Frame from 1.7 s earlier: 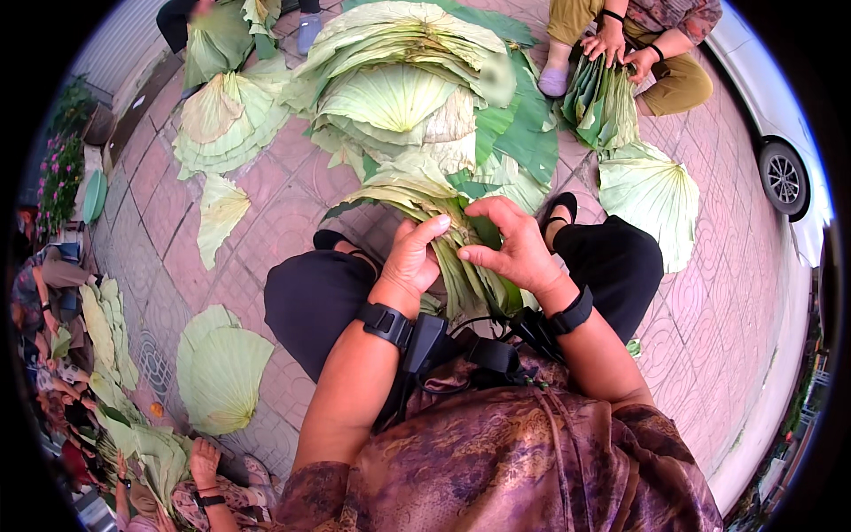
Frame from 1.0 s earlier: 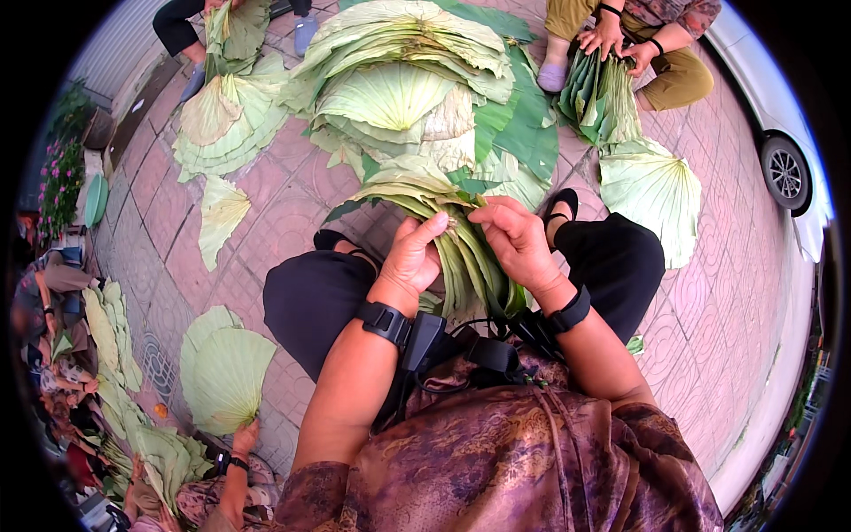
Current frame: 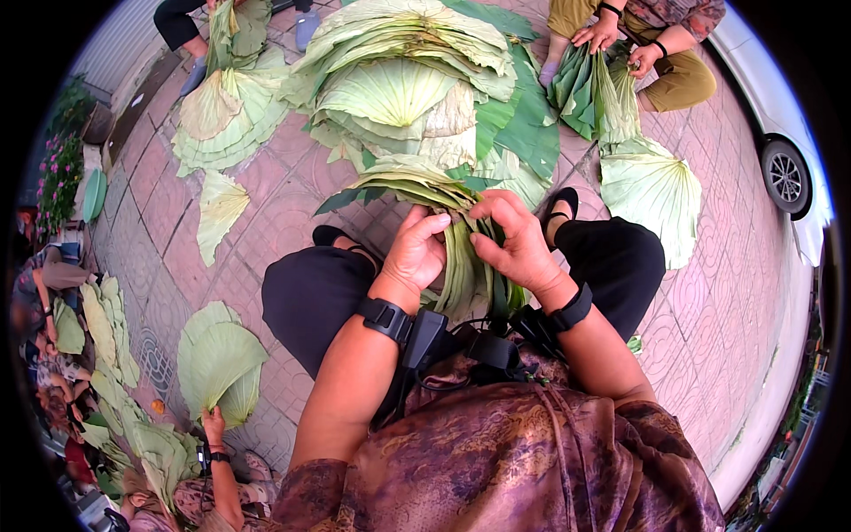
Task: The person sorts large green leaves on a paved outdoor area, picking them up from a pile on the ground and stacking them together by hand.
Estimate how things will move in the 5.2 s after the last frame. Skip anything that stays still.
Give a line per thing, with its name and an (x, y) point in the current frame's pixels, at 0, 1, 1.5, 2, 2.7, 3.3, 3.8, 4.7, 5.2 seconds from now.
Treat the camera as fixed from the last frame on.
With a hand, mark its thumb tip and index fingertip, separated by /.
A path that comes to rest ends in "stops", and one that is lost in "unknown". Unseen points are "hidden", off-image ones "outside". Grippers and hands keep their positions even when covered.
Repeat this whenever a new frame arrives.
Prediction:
bundle of folded pale green lotus leaves: (452, 226) (448, 217) (453, 245) (457, 249) (458, 248) (455, 246) stops
left hand: (444, 217)/(451, 190) (445, 209)/(461, 214) (452, 244)/(453, 236) (444, 238)/(449, 233) (441, 237)/(448, 233) (443, 238)/(449, 232) (443, 237)/(450, 232) (438, 229)/(451, 228) (448, 239)/(456, 232)
right hand: (475, 240)/(479, 213) (469, 260)/(468, 236) (470, 256)/(465, 239) (485, 243)/(477, 231) (474, 263)/(471, 242) (478, 251)/(472, 237) (479, 252)/(470, 235) (472, 256)/(465, 234) (458, 263)/(472, 218)

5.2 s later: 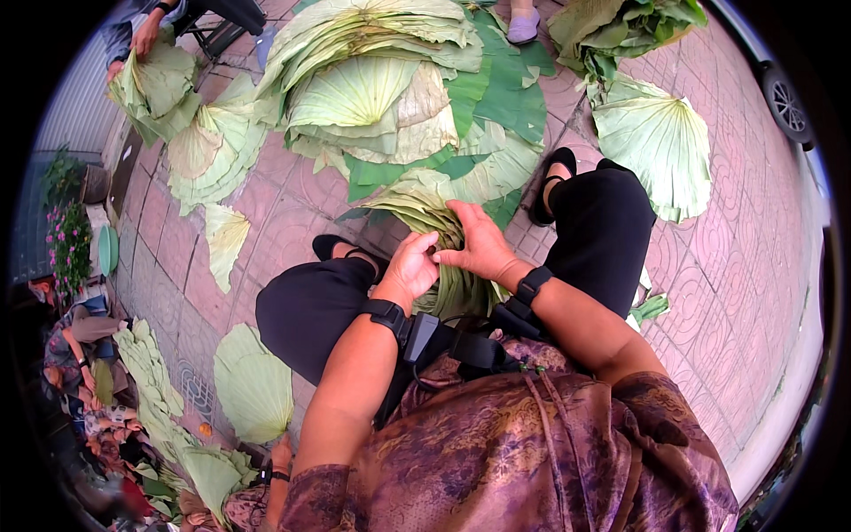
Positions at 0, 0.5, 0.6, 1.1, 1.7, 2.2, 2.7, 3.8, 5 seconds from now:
bundle of folded pale green lotus leaves: (433, 235) (418, 220) (410, 211) (395, 190) (224, 187) (312, 299) (289, 298) (278, 301) (278, 301)
left hand: (432, 230)/(442, 221) (407, 209)/(437, 216) (408, 212)/(431, 215) (385, 193)/(406, 181) (189, 244)/(192, 224) (278, 327)/(280, 316) (294, 343)/(300, 335) (265, 189)/(272, 182) (330, 127)/(336, 129)
right hand: (446, 254)/(452, 204) (441, 274)/(428, 231) (437, 275)/(422, 233) (450, 239)/(419, 194) (495, 223)/(497, 187) (496, 233)/(493, 205) (494, 238)/(491, 211) (508, 176)/(500, 153) (502, 149)/(496, 131)

